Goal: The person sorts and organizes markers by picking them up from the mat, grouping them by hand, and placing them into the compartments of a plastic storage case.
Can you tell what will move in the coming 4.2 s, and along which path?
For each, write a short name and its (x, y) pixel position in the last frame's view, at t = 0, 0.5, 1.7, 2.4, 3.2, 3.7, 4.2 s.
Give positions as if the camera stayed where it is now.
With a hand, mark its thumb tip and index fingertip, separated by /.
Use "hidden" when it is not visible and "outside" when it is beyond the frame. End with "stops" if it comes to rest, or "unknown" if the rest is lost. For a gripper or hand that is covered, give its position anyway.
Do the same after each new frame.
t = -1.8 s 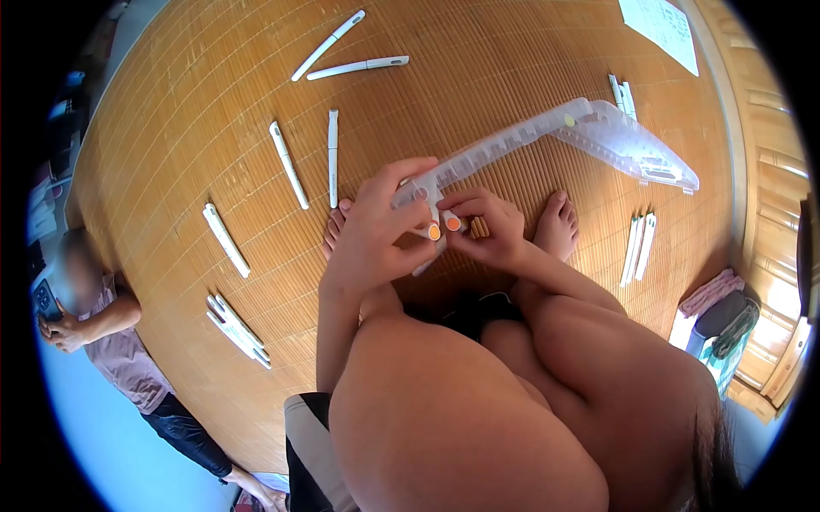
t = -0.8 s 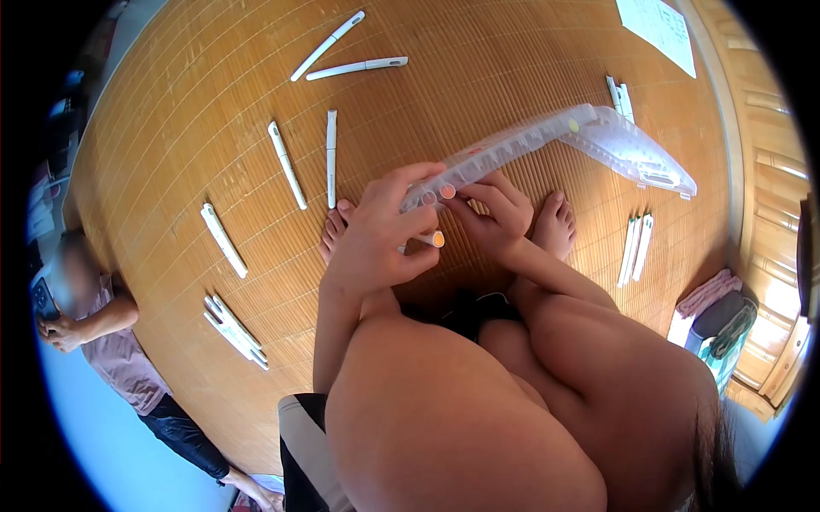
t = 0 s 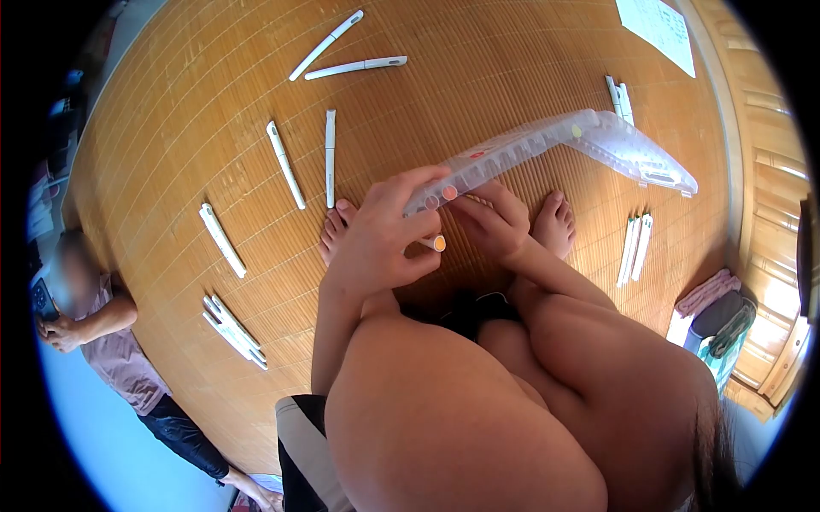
clear plastic storage case: (559, 131) (559, 132) (558, 131) (567, 129) (568, 132) (570, 131) (579, 128)
white marker with light orange end: (436, 242) (435, 239) (458, 222) (462, 191) hidden hidden (460, 190)
white marker with yellow end: (426, 260) (426, 260) (468, 257) (459, 232) (465, 249) (474, 216) (532, 197)
left hand: (433, 244)/(429, 231) (433, 240)/(424, 231) (451, 236)/(440, 221) (466, 212)/(457, 173) (462, 187)/(452, 176) (459, 195)/(455, 179) (460, 191)/(459, 172)
right hand: (451, 202)/(453, 193) (464, 202)/(457, 184) (459, 228)/(457, 205) (463, 197)/(476, 185) (464, 196)/(465, 180) (474, 209)/(491, 182) (520, 199)/(526, 174)

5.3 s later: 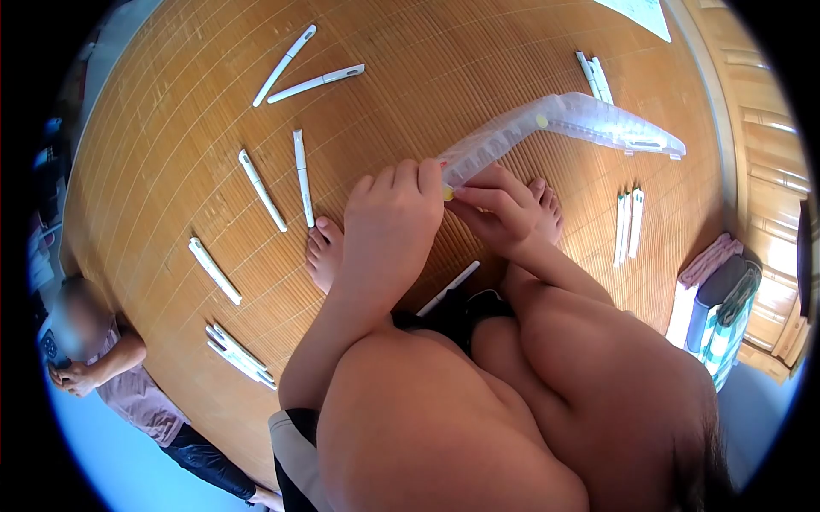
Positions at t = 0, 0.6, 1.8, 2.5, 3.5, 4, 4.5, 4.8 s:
clear plastic storage case: (541, 114) (543, 114) (538, 116) (544, 120) (524, 110) (462, 115) stops
white marker with yellow end: (447, 193) (445, 189) (440, 188) hidden (415, 148) (402, 166) stops
white marker with pale lime end: (542, 122) (542, 123) (504, 177) (459, 183) (433, 140) (411, 156) stops
left hand: (427, 201)/(422, 185) (430, 186)/(424, 187) (440, 202)/(423, 179) (452, 210)/(440, 169) (419, 170)/(410, 122) (381, 151)/(376, 115) (427, 183)/(429, 134) (436, 193)/(437, 144)
right hand: (445, 202)/(457, 189) (455, 192)/(461, 185) (498, 179)/(510, 160) (455, 192)/(465, 176) (457, 171)/(461, 161) (503, 127)/(513, 101) unknown

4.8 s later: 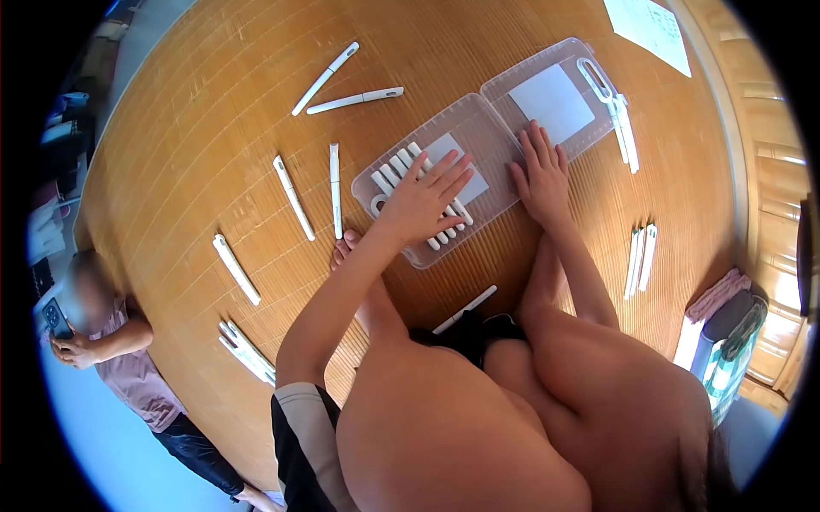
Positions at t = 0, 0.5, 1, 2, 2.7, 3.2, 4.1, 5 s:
white marker with pink end: (465, 308) (465, 308) (465, 308) (465, 308) (465, 308) (465, 308) (465, 308) (592, 235)
left hand: (463, 218)/(467, 171) (462, 214)/(449, 157) (427, 238)/(368, 172) (430, 245)/(365, 174) (407, 225)/(360, 174) unknown

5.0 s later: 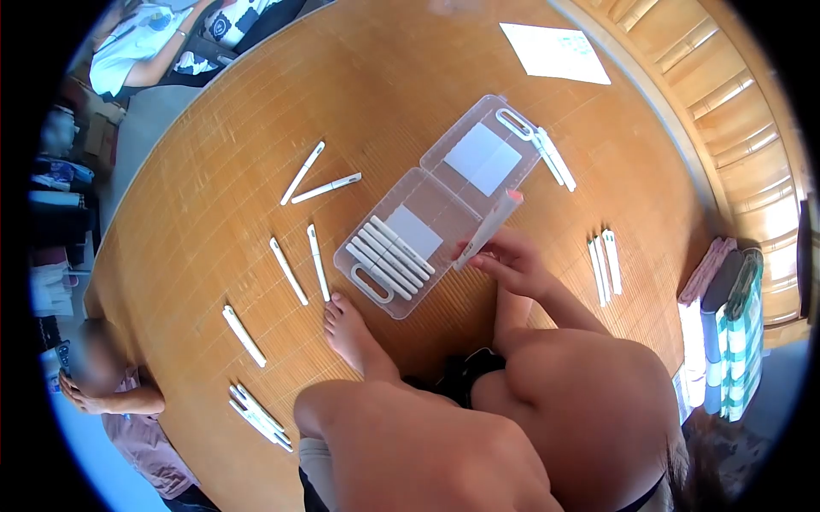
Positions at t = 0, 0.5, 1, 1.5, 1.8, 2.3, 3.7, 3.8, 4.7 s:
white marker with pink end: (488, 229) (434, 232) (366, 264) (243, 439) (246, 419) hidden hidden hidden hidden
bunch of pink and red markers: (259, 416) (259, 416) (259, 416) (259, 416) (248, 404) (271, 334) (490, 284) (487, 289) (480, 290)
right hand: (471, 264)/(461, 247) (441, 260)/(423, 245) (408, 282)/(392, 280) (383, 227)/(370, 224) (278, 226)/(272, 226) (328, 242)/(289, 229) (496, 304)/(476, 215) (489, 305)/(465, 218) (469, 287)/(462, 273)

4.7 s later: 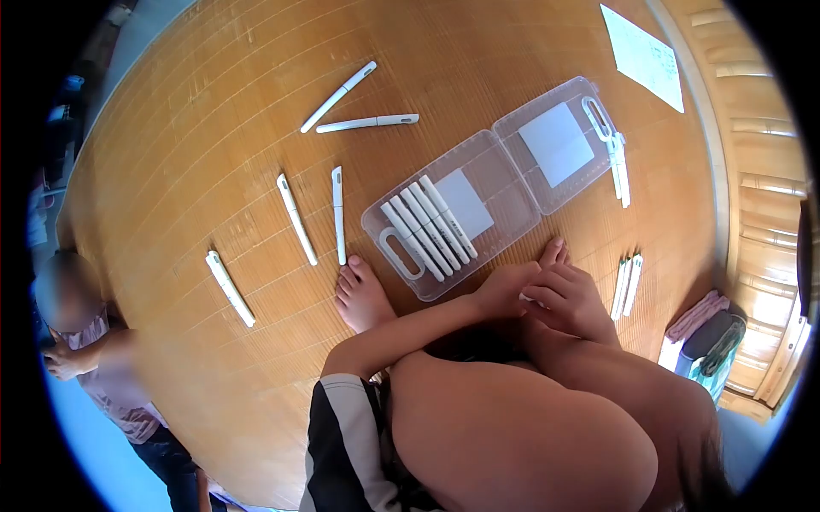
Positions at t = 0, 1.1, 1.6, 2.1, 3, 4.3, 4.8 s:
bunch of pink and red markers: (528, 297) (555, 267) (494, 276) (347, 293) (499, 237) (427, 255) (415, 251)
left hand: (542, 292)/(556, 253) (558, 285)/(561, 264) (514, 280)/(509, 263) (397, 278)/(397, 274) (498, 264)/(487, 241) (430, 268)/(441, 252) (436, 261)/(439, 248)
right hand: (529, 302)/(531, 289) (540, 321)/(538, 230) (527, 329)/(525, 278) (522, 315)/(507, 288) (528, 268)/(517, 221) (515, 169)/(477, 147) (587, 159)/(561, 153)

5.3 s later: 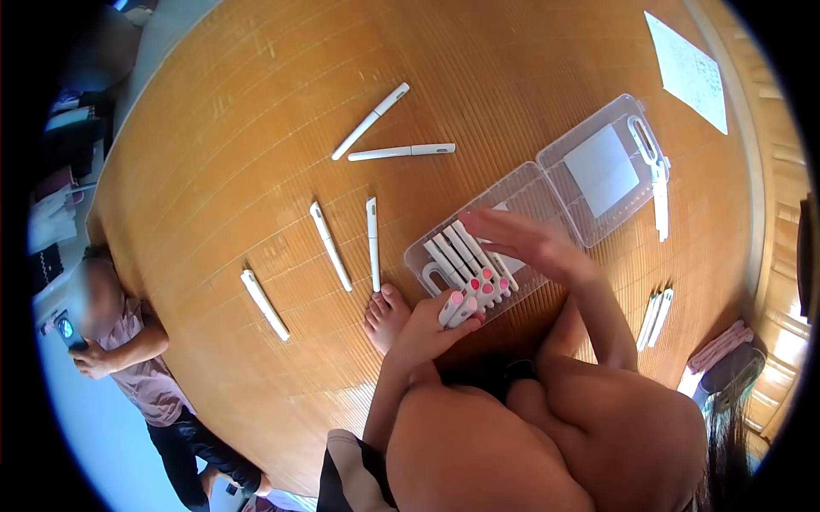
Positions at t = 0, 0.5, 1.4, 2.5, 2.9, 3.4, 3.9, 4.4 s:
bunch of pink and red markers: (474, 294) (476, 365) (478, 349) (573, 180) (578, 189) stops
pair of white markers with purple ends: (386, 136) (386, 136) (386, 136) (405, 122) (563, 199) (695, 225) (615, 135) (613, 164)
left hand: (479, 326)/(478, 310) (480, 379)/(478, 352) (524, 349)/(519, 282) (398, 151)/(384, 112) (563, 205)/(552, 192) (603, 256)/(607, 210) (412, 314)/(404, 306) (429, 277)/(404, 251)
right hand: (580, 238)/(492, 206) (466, 434)/(443, 407) (488, 408)/(503, 399) (578, 179)/(603, 151) (570, 244)/(581, 173) (691, 223)/(696, 199) (604, 147)/(621, 135) (669, 199)/(667, 196)

